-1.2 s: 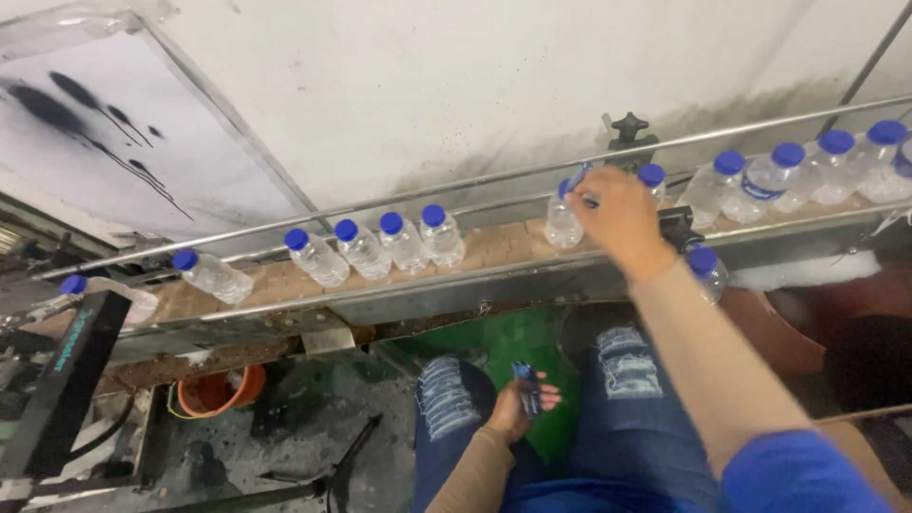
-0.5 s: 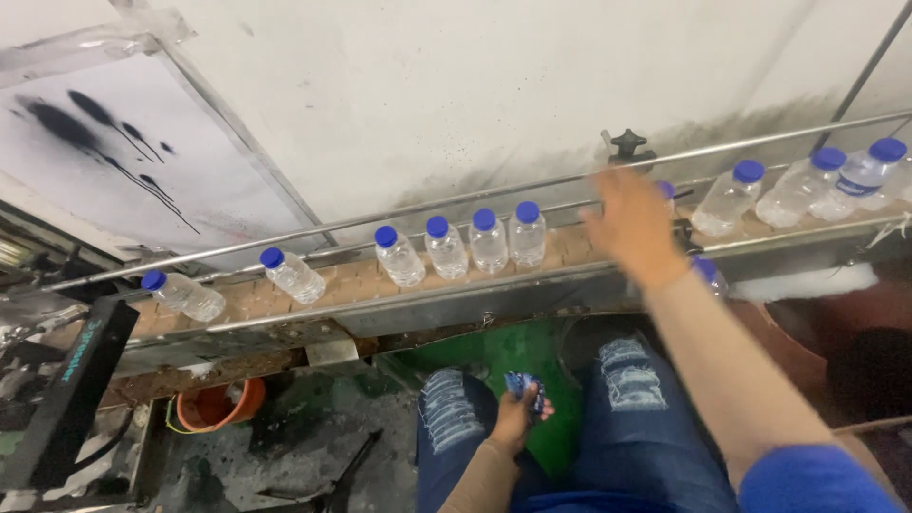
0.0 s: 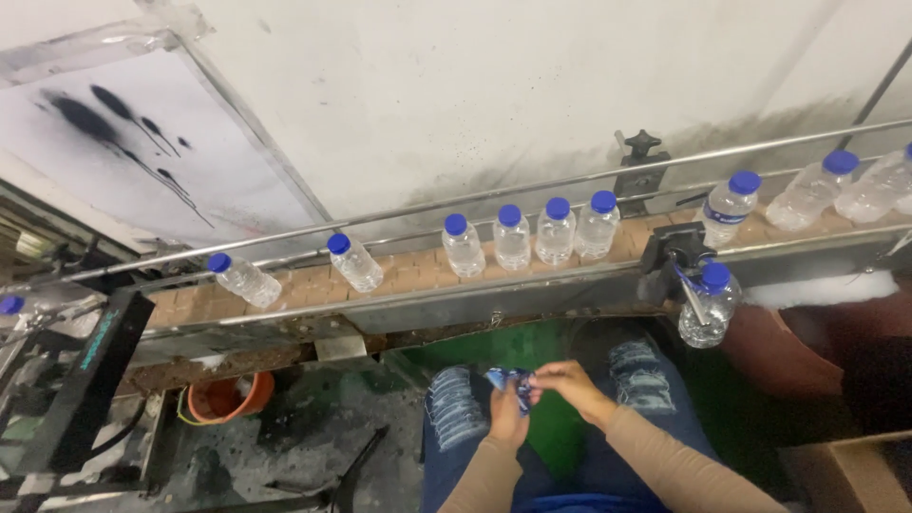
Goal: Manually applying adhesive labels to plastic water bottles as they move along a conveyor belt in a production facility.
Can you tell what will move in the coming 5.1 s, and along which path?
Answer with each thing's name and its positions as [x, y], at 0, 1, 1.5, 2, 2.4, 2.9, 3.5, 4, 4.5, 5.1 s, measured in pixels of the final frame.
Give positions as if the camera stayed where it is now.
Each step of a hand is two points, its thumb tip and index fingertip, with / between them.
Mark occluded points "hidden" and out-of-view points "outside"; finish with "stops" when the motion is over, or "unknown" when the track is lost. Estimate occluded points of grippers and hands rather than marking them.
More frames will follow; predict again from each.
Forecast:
stack of blue labels: [509, 383] [537, 397] [519, 384] [526, 396] [537, 397] [538, 395] [525, 393] [530, 400] [534, 394] [538, 390]
blue bottle label: [526, 385] [638, 224] [789, 192] [789, 192] [789, 192] [789, 192] hidden hidden hidden hidden
blue bottle label: hidden hidden [550, 386] [529, 276] [507, 224] [570, 236] [790, 193] stops
blue bottle label: hidden hidden hidden hidden hidden hidden [557, 384] [579, 360] [579, 364] [625, 270]
left hand: [517, 375]/[526, 376] [548, 388]/[552, 394] [530, 377]/[539, 383] [524, 381]/[539, 379] [538, 390]/[549, 382] [546, 386]/[551, 389] [531, 382]/[541, 389] [530, 390]/[544, 389] [547, 392]/[547, 389] [554, 392]/[551, 389]
right hand: [531, 380]/[531, 381] [625, 237]/[613, 199] [532, 389]/[536, 380] [492, 274]/[491, 271] [488, 234]/[477, 211] [553, 259]/[538, 210] [538, 389]/[543, 390] [564, 355]/[558, 359] [559, 370]/[556, 375] [529, 297]/[529, 294]

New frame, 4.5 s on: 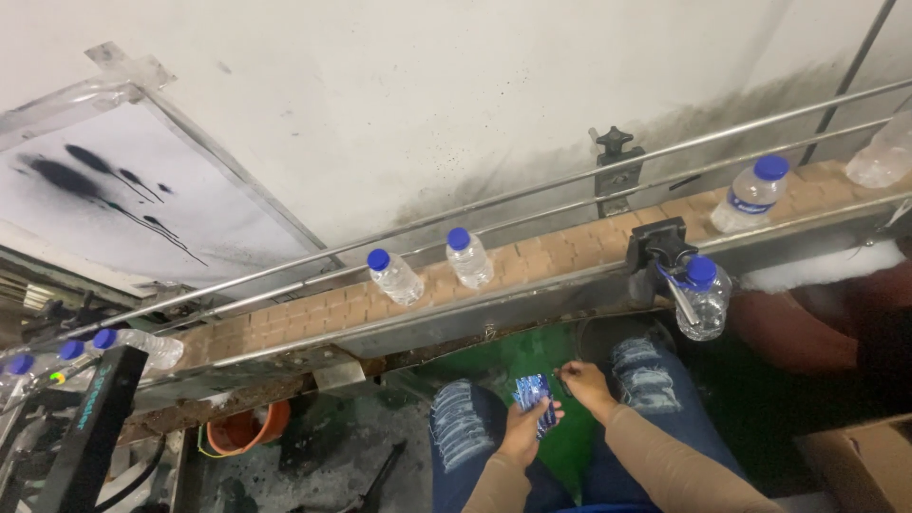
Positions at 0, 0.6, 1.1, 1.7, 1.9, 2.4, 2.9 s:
stack of blue labels: [534, 399] [537, 395] [533, 393] [538, 396] [534, 396] [517, 389] [532, 393]
blue bottle label: [561, 375] [521, 320] [484, 258] [550, 241] [580, 234] stops
blue bottle label: hidden hidden hidden hidden hidden [546, 392] [553, 357]
left hand: [547, 396]/[548, 393] [554, 396]/[551, 393] [549, 392]/[546, 391] [549, 392]/[551, 394] [547, 388]/[546, 384] [533, 381]/[534, 384] [534, 375]/[545, 388]
right hand: [559, 372]/[556, 377] [510, 307]/[510, 304] [512, 236]/[508, 228] [548, 254]/[533, 199] [519, 344]/[514, 316] [529, 397]/[543, 399] [556, 350]/[552, 351]

